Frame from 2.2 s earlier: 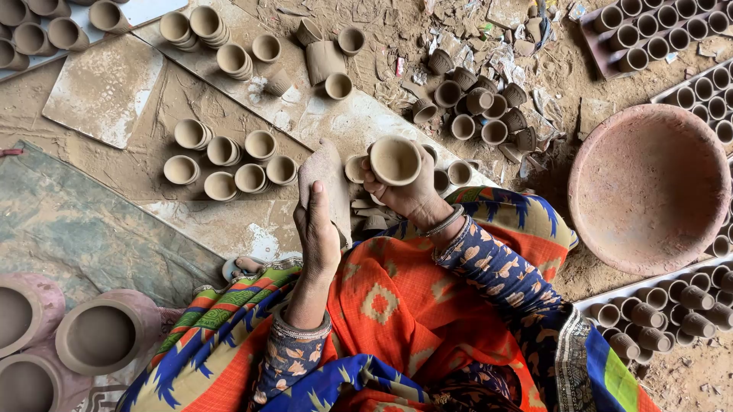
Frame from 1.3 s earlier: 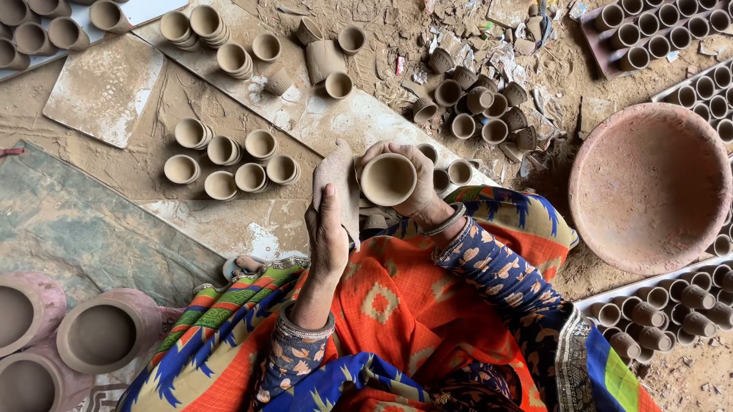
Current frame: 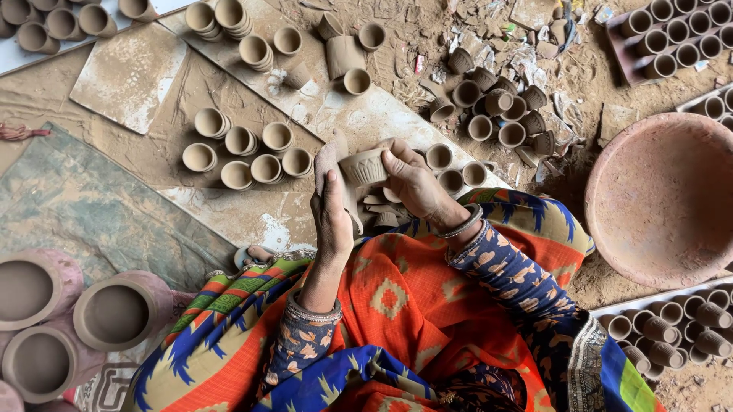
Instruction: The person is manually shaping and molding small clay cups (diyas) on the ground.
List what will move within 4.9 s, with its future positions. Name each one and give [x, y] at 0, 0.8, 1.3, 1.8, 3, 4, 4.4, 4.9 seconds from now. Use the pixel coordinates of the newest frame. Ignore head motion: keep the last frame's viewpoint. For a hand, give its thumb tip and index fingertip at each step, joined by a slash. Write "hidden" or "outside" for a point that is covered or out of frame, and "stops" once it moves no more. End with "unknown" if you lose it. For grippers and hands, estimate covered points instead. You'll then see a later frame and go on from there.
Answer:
flat dusty sandpaper piece: [334, 172] [349, 171] [356, 170] [359, 163] [335, 174] [326, 175] [356, 161] [347, 173]
small ribbed clay cup: [365, 168] [373, 169] [374, 167] [378, 169] [366, 173] [370, 169] [394, 169] [365, 173]
left hand: [329, 171]/[331, 141] [366, 181]/[351, 144] [368, 182]/[359, 150] [369, 172]/[362, 144] [332, 165]/[347, 134] [319, 169]/[336, 130] [391, 185]/[380, 151] [332, 157]/[359, 138]
right hand: [387, 152]/[370, 150] [376, 187]/[367, 176] [376, 189]/[371, 178] [375, 183]/[371, 175] [373, 198]/[360, 179] [381, 192]/[370, 176] [376, 186]/[371, 178] [375, 201]/[370, 192]

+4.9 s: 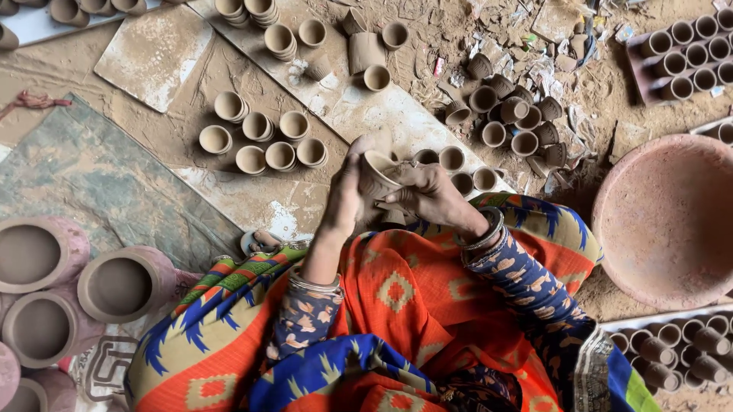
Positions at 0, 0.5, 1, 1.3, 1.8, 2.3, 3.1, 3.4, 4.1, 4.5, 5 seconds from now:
flat dusty sandpaper piece: [364, 172] [355, 168] [386, 152] [393, 156] [347, 157] [346, 155] [344, 160] [353, 158] [343, 161] [334, 161] [334, 160]
small ribbed clay cup: [381, 174] [382, 180] [387, 171] [389, 165] [394, 157] [396, 153] [380, 180] [384, 174] [445, 150] [441, 160] [431, 154]
left hand: [351, 155]/[378, 140] [346, 162]/[361, 134] [405, 182]/[401, 145] [422, 190]/[416, 156] [336, 160]/[342, 131] [336, 167]/[347, 146] [355, 167]/[344, 127] [347, 151]/[350, 123] [316, 169]/[333, 139] [313, 172]/[326, 145] [322, 174]/[328, 153]
right hand: [389, 201]/[384, 192] [392, 202]/[383, 188] [397, 190]/[389, 175] [401, 184]/[398, 181] [418, 159]/[402, 155] [420, 159]/[400, 145] [388, 192]/[380, 183] [408, 164]/[391, 157] [467, 126]/[419, 140] [449, 135]/[413, 167] [441, 136]/[401, 151]

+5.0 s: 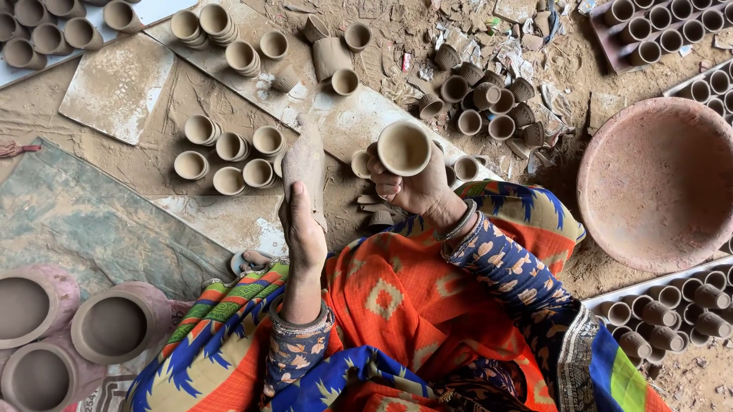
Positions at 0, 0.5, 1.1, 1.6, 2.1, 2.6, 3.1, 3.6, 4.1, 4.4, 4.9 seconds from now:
flat dusty sandpaper piece: [305, 167] [311, 168] [384, 203] [403, 206] [402, 207] [397, 204] [372, 201] [315, 190] [242, 205] [223, 204] [227, 197]
small ribbed clay cup: [404, 149] [392, 156] [395, 169] [414, 176] [407, 183] [405, 202] [396, 192] [294, 197] [298, 172] [318, 140] [291, 147]
left hand: [293, 184]/[299, 160] [310, 188]/[314, 158] [401, 215]/[407, 193] [411, 200]/[412, 182] [409, 199]/[410, 191] [413, 210]/[414, 203] [357, 190]/[371, 181] [301, 181]/[315, 173] [211, 218]/[219, 203] [192, 222]/[201, 197] [200, 212]/[208, 192]
right hand: [413, 129]/[373, 150] [414, 134]/[383, 146] [402, 160]/[381, 158] [406, 154]/[388, 169] [405, 150]/[387, 172] [409, 155]/[395, 171] [424, 137]/[408, 141] [370, 161]/[357, 135] [352, 141]/[326, 156] [351, 143]/[344, 139] [328, 151]/[323, 145]

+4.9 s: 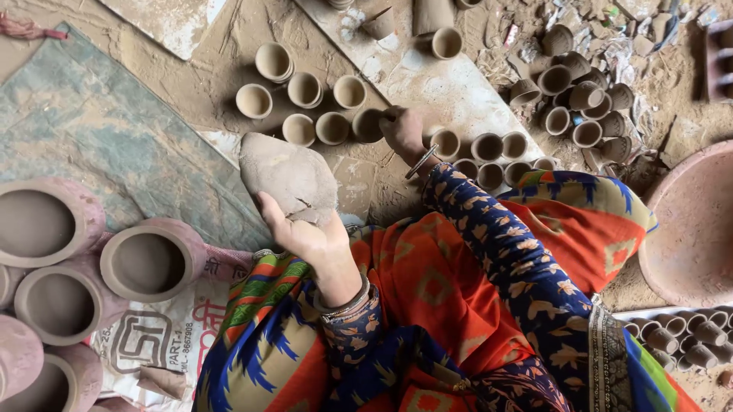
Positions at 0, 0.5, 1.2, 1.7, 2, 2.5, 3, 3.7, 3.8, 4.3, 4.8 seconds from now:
flat dusty sandpaper piece: [289, 179] [307, 170] [377, 163] [369, 171] [360, 170] [380, 159] [440, 161] [389, 166] [382, 175] [386, 151] [403, 150]
small ribbed clay cup: [368, 125] [377, 154] stops
small ribbed clay cup: [444, 143] [444, 143] [444, 143] [444, 143] [445, 146] [476, 148] [494, 182] [421, 194] [394, 184] [417, 192] [430, 185]
left hand: [258, 195]/[264, 165] [275, 184]/[277, 151] [345, 173]/[348, 135] [342, 177]/[340, 138] [331, 176]/[329, 142] [360, 156]/[364, 132] [428, 161]/[441, 123] [360, 163]/[388, 140] [348, 169]/[375, 145] [358, 163]/[396, 150] [398, 163]/[403, 149]
right hand: [385, 121]/[381, 112] [462, 90]/[460, 95] [483, 153]/[475, 156] [407, 185]/[410, 182] [414, 169]/[416, 162] [475, 139]/[470, 141] [486, 153]/[480, 163] [427, 216]/[426, 205] [442, 215]/[449, 198] [433, 212]/[431, 201] [424, 188]/[416, 199]

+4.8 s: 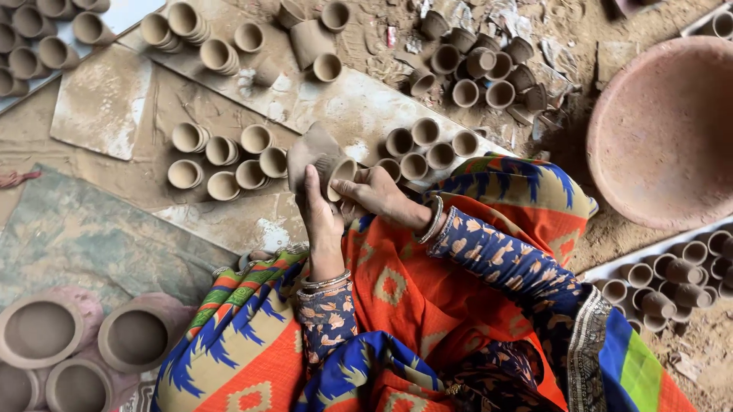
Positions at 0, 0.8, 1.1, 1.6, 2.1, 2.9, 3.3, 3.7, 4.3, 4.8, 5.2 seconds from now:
flat dusty sandpaper piece: [315, 158] [327, 161] [330, 159] [326, 161] [318, 161] [299, 170] [335, 169] [342, 168] [290, 172] [319, 179] [329, 163]
small ribbed clay cup: [338, 179] [449, 66] [438, 82] stops
small ribbed clay cup: [387, 172] [387, 172] [387, 172] [387, 172] [398, 178] [359, 146] [363, 167] [387, 159] [395, 172] [357, 158] [377, 143]
left hand: [308, 169]/[321, 158] [305, 163]/[308, 153] [309, 160]/[308, 148] [302, 163]/[306, 150] [294, 167]/[294, 151] [279, 174]/[283, 164] [320, 171]/[333, 149] [332, 173]/[347, 156] [272, 179]/[273, 152] [304, 193]/[321, 173] [313, 176]/[327, 158]
right hand: [335, 183]/[339, 195] [445, 83]/[435, 91] [418, 113]/[412, 115] [432, 110]/[444, 98] [404, 220]/[406, 209] [381, 127]/[382, 137] [386, 143]/[381, 148] [392, 137]/[378, 143] [394, 131]/[360, 170] [380, 140]/[352, 120] [400, 146]/[380, 137]

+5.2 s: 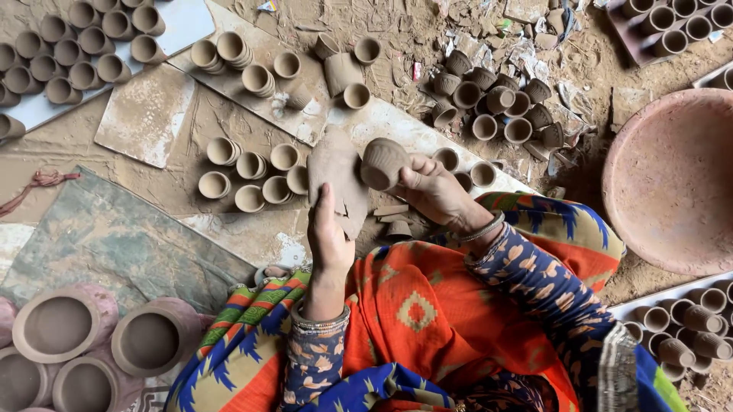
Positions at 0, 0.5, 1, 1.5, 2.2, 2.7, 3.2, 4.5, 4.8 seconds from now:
flat dusty sandpaper piece: [339, 181] [365, 185] [376, 176] [368, 177] [352, 168] [363, 175] [354, 176] [370, 177] [371, 176]
small ribbed clay cup: [385, 164] [410, 140] [391, 145] [388, 149] [388, 144] [391, 151] [380, 166] stops
left hand: [323, 192]/[337, 176] [377, 193]/[369, 152] [393, 184]/[375, 164] [383, 183]/[366, 166] [370, 180]/[360, 158] [375, 193]/[368, 169] [372, 191]/[364, 168] [379, 192]/[373, 171] [377, 190]/[372, 171]
right hand: [406, 169]/[388, 159] [410, 165]/[393, 143] [404, 161]/[396, 155] [393, 162]/[383, 154] [386, 161]/[378, 159] [386, 164]/[378, 160] [383, 176]/[377, 175] [393, 172]/[388, 172] [392, 169]/[386, 169]

